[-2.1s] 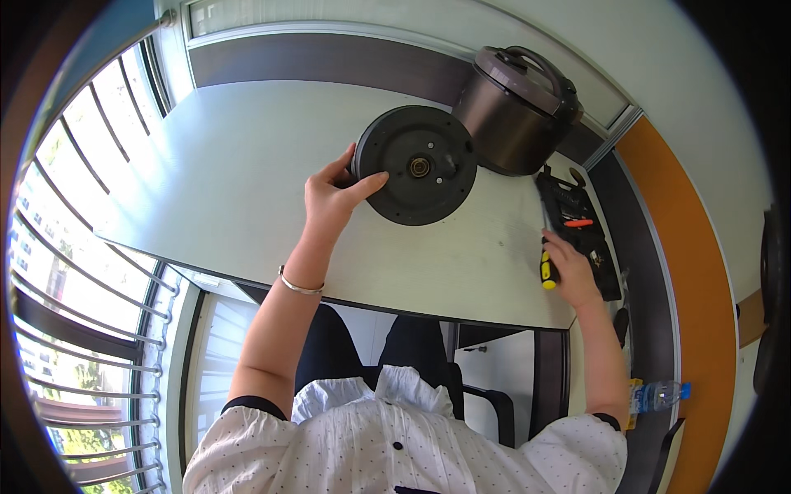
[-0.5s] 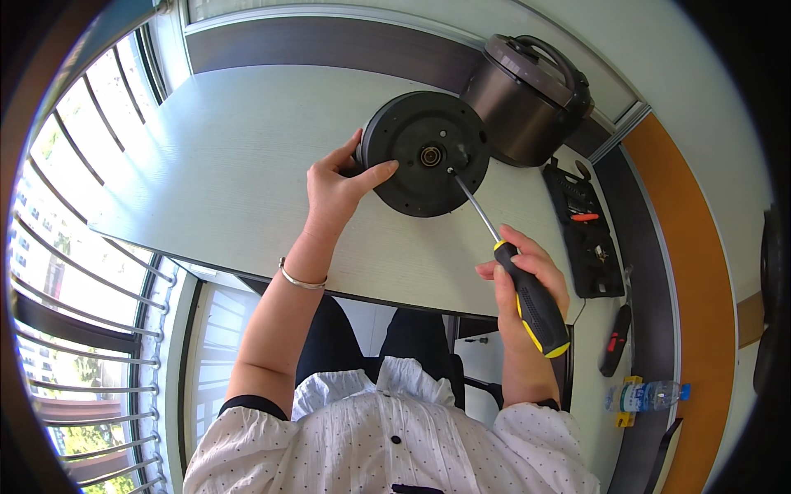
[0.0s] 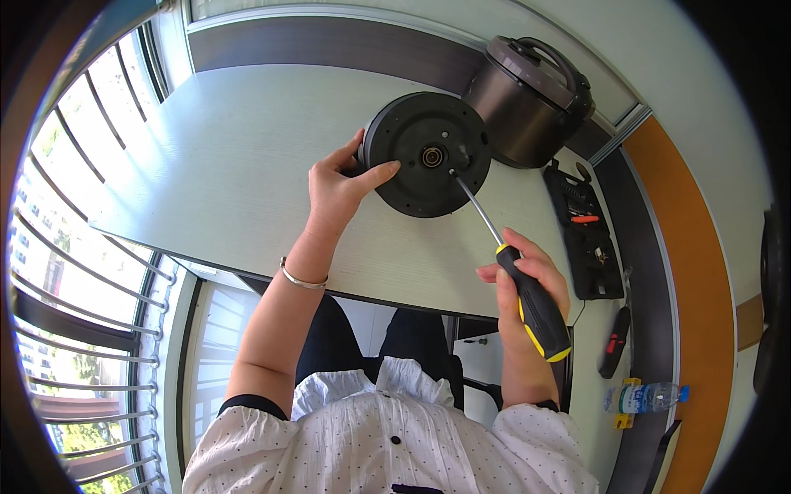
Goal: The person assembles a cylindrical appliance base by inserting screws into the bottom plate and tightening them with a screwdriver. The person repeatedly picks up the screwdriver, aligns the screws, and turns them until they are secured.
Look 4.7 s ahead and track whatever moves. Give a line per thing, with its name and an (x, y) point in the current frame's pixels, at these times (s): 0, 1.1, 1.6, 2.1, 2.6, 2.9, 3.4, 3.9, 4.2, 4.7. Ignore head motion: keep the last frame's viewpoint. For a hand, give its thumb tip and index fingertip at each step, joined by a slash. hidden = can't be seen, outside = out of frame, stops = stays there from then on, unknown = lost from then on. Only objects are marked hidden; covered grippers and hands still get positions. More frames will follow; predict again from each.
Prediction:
black and yellow screwdriver: (518, 270) (530, 245) (529, 245) (544, 222) (539, 220) (544, 219) (535, 228) (539, 228) (532, 236) (527, 242)
right hand: (488, 274)/(517, 258) (508, 254)/(529, 224) (493, 227)/(530, 217) (515, 222)/(528, 195) (492, 210)/(516, 199) (505, 209)/(520, 191) (486, 212)/(511, 195) (498, 219)/(503, 189) (478, 221)/(499, 195) (481, 225)/(495, 214)

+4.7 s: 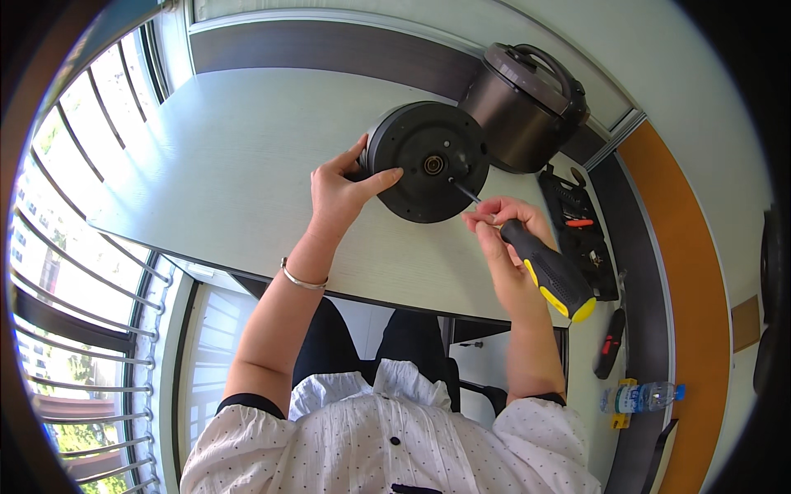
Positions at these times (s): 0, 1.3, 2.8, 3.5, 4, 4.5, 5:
steel kettle with black round base: (428, 162) (427, 162) (413, 157) (398, 152) (400, 154) (398, 153) (415, 157)
black and yellow screwdriver: (523, 243) (541, 250) (601, 290) (554, 264) (548, 266) (511, 250) (511, 250)
left hand: (396, 173)/(368, 141) (393, 175)/(366, 142) (377, 166)/(357, 140) (359, 160)/(345, 142) (363, 163)/(348, 144) (361, 162)/(347, 144) (379, 165)/(358, 138)
right hand: (478, 227)/(492, 217) (468, 226)/(487, 223) (505, 256)/(523, 260) (529, 248)/(522, 236) (532, 247)/(519, 234) (516, 244)/(513, 241) (507, 241)/(506, 240)

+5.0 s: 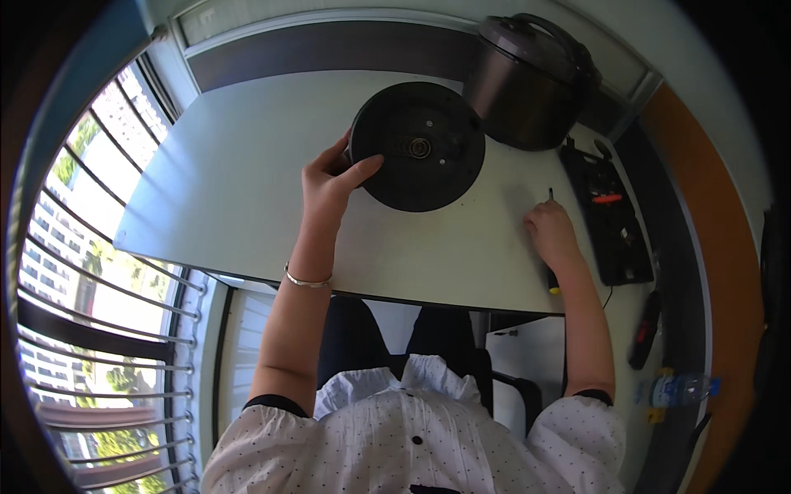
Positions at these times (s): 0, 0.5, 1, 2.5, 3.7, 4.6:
left hand: (378, 159)/(357, 134) (389, 158)/(364, 132) (395, 165)/(367, 133) (408, 177)/(375, 134) stops
right hand: (531, 224)/(530, 224) (507, 236)/(504, 231) (511, 241)/(509, 237) (428, 174)/(427, 167) stops

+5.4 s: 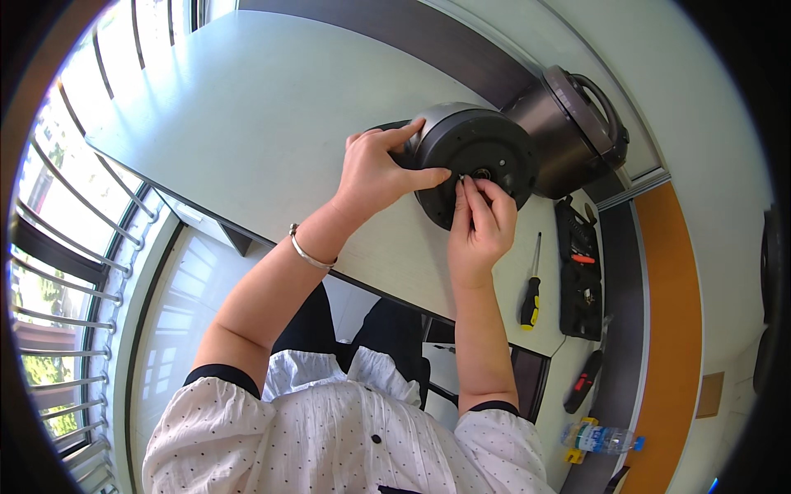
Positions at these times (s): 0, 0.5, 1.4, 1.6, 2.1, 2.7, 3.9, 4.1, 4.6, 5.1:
steel kettle with black round base: (473, 163) (471, 159) (458, 153) (465, 155) (457, 153) (444, 149) (467, 162) stops
black and yellow screwdriver: (534, 287) (534, 287) (534, 287) (534, 287) (528, 286) (521, 286) (507, 294) stops
left hand: (434, 177)/(417, 124) (435, 168)/(412, 123) (421, 157)/(405, 120) (427, 161)/(407, 122) (422, 155)/(403, 118) (412, 146)/(396, 115) (430, 167)/(408, 123) stops
right hand: (460, 186)/(467, 179) (457, 188)/(460, 174) (443, 188)/(454, 169) (446, 188)/(455, 167) (521, 242)/(524, 225) (525, 304)/(520, 283) (481, 310)/(517, 302) (485, 312)/(521, 304) (486, 306)/(521, 298) (478, 306)/(520, 297)

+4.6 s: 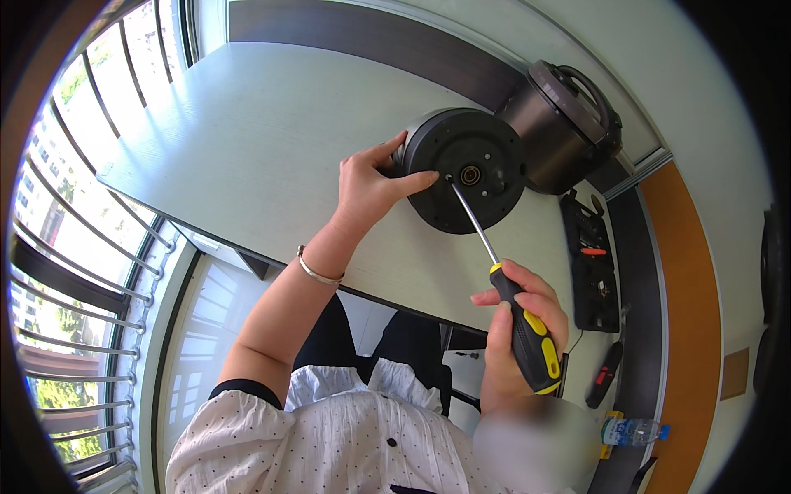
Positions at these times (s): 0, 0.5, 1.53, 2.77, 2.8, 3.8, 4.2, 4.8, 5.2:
black and yellow screwdriver: (508, 291) (506, 295) (526, 287) (507, 295) (509, 295) (529, 279) (534, 278) (524, 286) (522, 283)
right hand: (487, 307)/(518, 296) (478, 307)/(517, 295) (482, 255)/(489, 248) (471, 258)/(483, 260) (471, 257)/(485, 260) (491, 249)/(503, 238) (496, 249)/(509, 238) (495, 257)/(504, 251) (482, 255)/(498, 255)

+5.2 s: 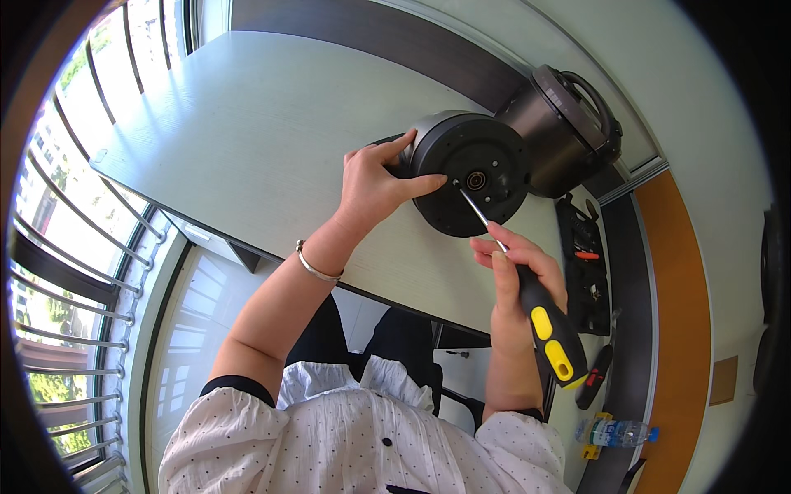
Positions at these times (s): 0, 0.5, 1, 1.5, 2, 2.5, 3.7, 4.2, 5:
black and yellow screwdriver: (529, 285) (525, 286) (526, 288) (521, 288) (523, 283) (539, 278) (551, 263) (535, 274) (537, 274)
right hand: (486, 256)/(501, 257) (484, 257)/(500, 256) (489, 259)/(502, 257) (479, 257)/(496, 259) (488, 258)/(502, 244) (494, 247)/(512, 233) (490, 238)/(512, 230) (469, 257)/(494, 240) (479, 243)/(493, 229)

